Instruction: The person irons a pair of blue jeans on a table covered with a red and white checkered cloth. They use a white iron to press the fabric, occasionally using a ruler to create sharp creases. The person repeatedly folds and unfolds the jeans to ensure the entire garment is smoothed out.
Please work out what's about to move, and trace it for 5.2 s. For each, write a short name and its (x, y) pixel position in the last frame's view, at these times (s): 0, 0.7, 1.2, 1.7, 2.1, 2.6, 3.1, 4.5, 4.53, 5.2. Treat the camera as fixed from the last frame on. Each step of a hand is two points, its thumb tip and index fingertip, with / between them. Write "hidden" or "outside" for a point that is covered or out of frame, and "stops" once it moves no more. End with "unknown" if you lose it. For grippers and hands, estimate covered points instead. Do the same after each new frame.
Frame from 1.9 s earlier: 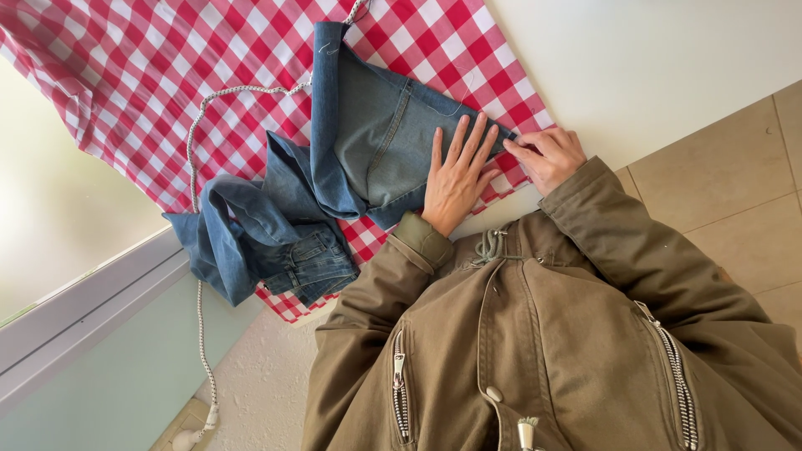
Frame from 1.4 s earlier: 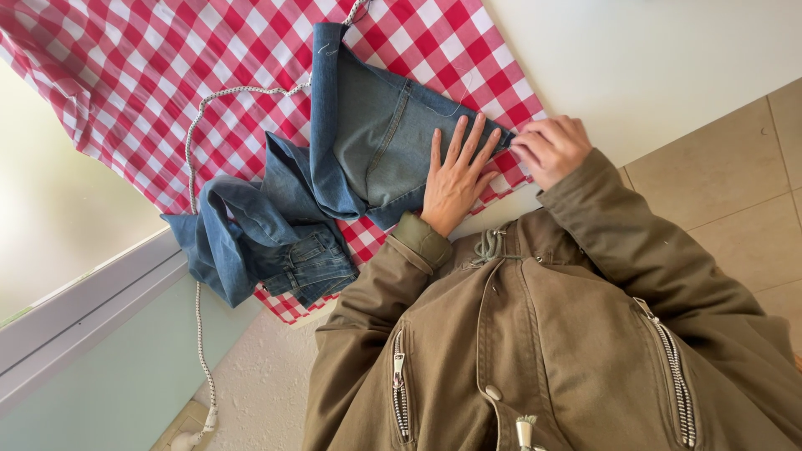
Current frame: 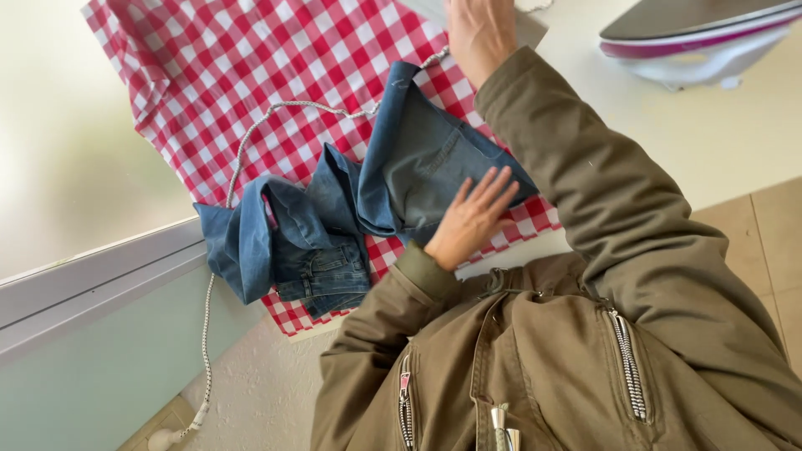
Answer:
blue jeans: (373, 198) (388, 190) (396, 175) (408, 172) (426, 170) (426, 170) (426, 170) (402, 166) (402, 166) (391, 160)
grey lined ruler: hidden (649, 199) (610, 203) (601, 208) (598, 213) (575, 215) (572, 199) (557, 191) stops
left hand: (506, 225)/(516, 184) (504, 148)/(506, 137) (498, 131)/(495, 122) (495, 134)/(501, 125) (515, 108)/(523, 91) (502, 188)/(520, 169) (506, 219)/(529, 185) (515, 212)/(534, 183) (516, 209)/(531, 180) (491, 142)/(503, 136)

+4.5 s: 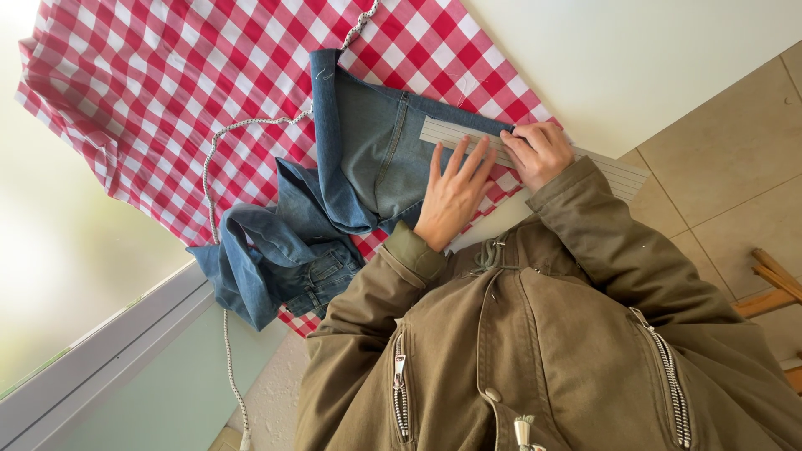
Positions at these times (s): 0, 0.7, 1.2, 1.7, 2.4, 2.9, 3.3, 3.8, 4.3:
blue jeans: (341, 190) (328, 187) (321, 187) (319, 188) (317, 194) (318, 194) (318, 194) (322, 196) (326, 194)
left hand: (489, 186)/(495, 152) (441, 124)/(451, 115) (431, 121)/(441, 110) (418, 118)/(425, 107) (420, 131)/(421, 120) (428, 138)/(425, 118) (430, 139)/(427, 119) (435, 136)/(440, 118) (434, 120)/(447, 102)
right hand: (509, 143)/(505, 134) (506, 159)/(510, 136) (505, 160)/(510, 136) (501, 169)/(511, 137) stops

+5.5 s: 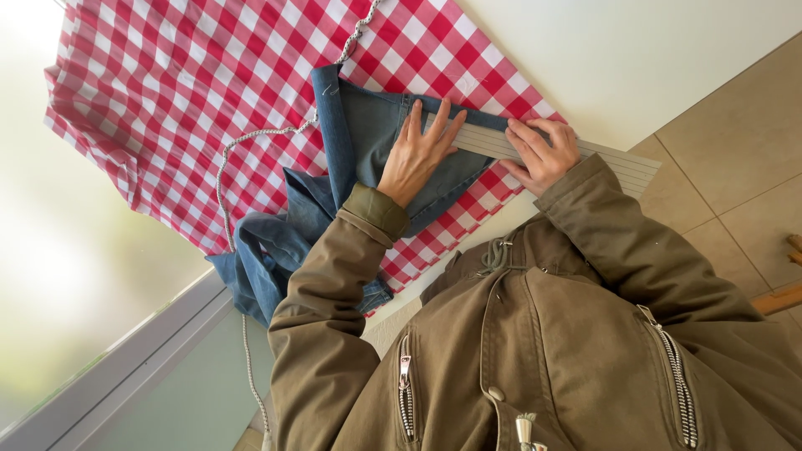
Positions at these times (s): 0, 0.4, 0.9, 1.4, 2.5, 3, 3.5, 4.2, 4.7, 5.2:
grey lined ruler: (539, 150) (508, 158) stops
white and purple iron: hidden hidden hidden hidden hidden hidden (570, 116) (548, 117) (555, 121) (567, 123)
left hand: (455, 151)/(460, 112) (439, 141)/(476, 115) (441, 144)/(483, 116) (441, 144)/(483, 117) (436, 141)/(480, 114) (437, 140)/(477, 113) (441, 140)/(470, 113) (459, 148)/(435, 103) (444, 129)/(444, 103) (439, 129)/(447, 113)
right hand: (508, 162)/(510, 131) (499, 132)/(494, 121) (503, 134)/(492, 128) (508, 141)/(499, 133) (622, 40)/(655, 3) unknown

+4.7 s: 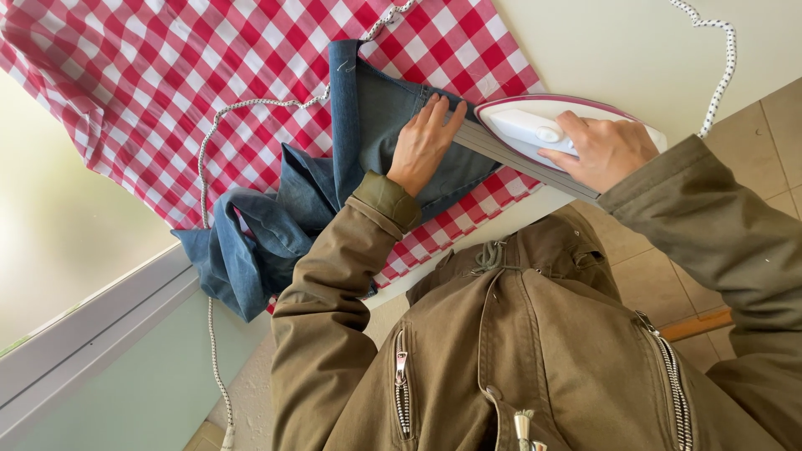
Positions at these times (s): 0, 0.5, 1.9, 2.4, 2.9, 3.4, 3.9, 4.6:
blue jeans: (345, 178) (345, 178) (345, 178) (326, 174) (371, 178) (384, 181) (391, 182) (361, 185)
white and purple iron: (566, 133) (578, 137) (546, 126) (533, 118) (534, 119) (532, 120) (525, 118) (519, 115)
left hand: (454, 125)/(459, 99) (449, 125)/(460, 110) (460, 139)/(447, 105) (432, 102)/(427, 84) (416, 92)/(425, 86) (418, 98)/(421, 93) (413, 103)/(423, 82) (359, 79)/(369, 70)
right hand: (543, 154)/(563, 124) (552, 158)/(575, 129) (518, 146)/(541, 116) (507, 135)/(530, 108) (507, 136)/(530, 109) (504, 136)/(530, 109) (495, 134)/(523, 108) (491, 131)/(515, 105)

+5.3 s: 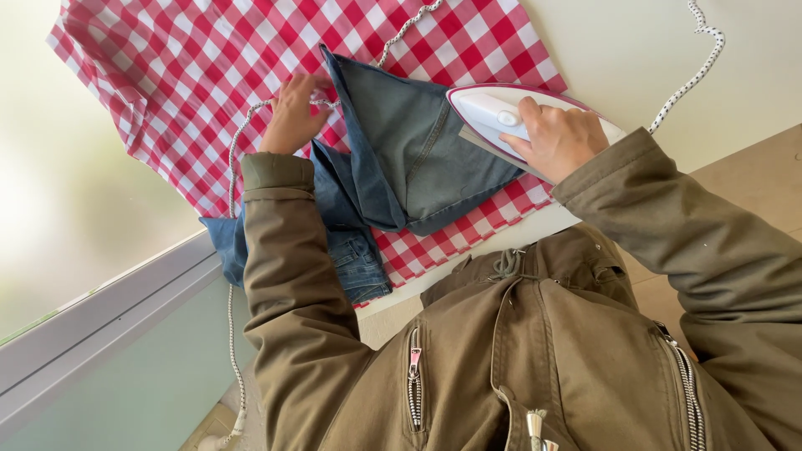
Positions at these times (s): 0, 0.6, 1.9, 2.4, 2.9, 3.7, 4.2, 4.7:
blue jeans: (366, 182) (368, 178) (364, 174) (375, 182) (371, 174) (382, 177) (385, 179) (385, 191)
white and purple iron: (533, 123) (534, 122) (537, 121) (534, 119) (533, 123) (532, 117) (530, 113) (509, 116)
left hand: (329, 89)/(321, 69) (370, 58)/(379, 34) (344, 54)/(343, 47) (367, 125)/(327, 80) (350, 95)/(336, 53) (409, 90)/(420, 71) (413, 105)/(428, 79) (397, 107)/(418, 75)
right hand: (505, 137)/(532, 115) (507, 135)/(532, 111) (508, 137)/(532, 113) (506, 138)/(531, 114) (507, 136)/(533, 111) (505, 134)/(530, 109) (503, 130)/(528, 104) (493, 119)/(512, 92)

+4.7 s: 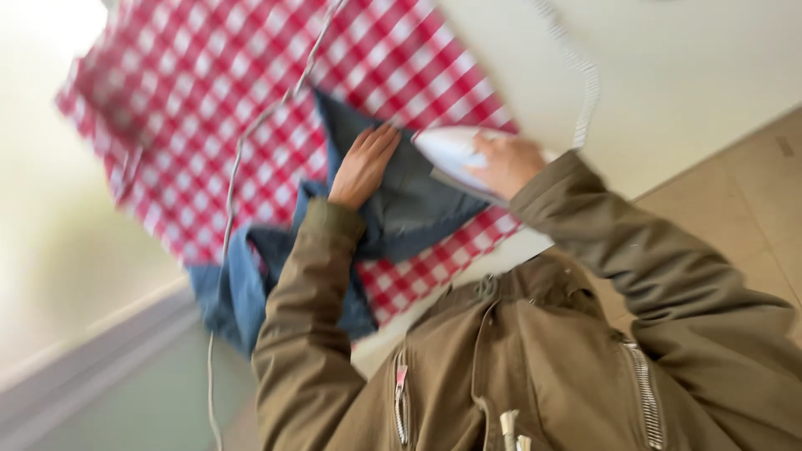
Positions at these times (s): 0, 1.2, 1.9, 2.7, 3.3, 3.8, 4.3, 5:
white and purple iron: (479, 160) (487, 153) (480, 148) (471, 144) (469, 150) (468, 151) (464, 147) (463, 146)
right hand: (466, 163)/(480, 141) (473, 155)/(481, 131) (470, 150)/(479, 128) (458, 147)/(473, 124) stops

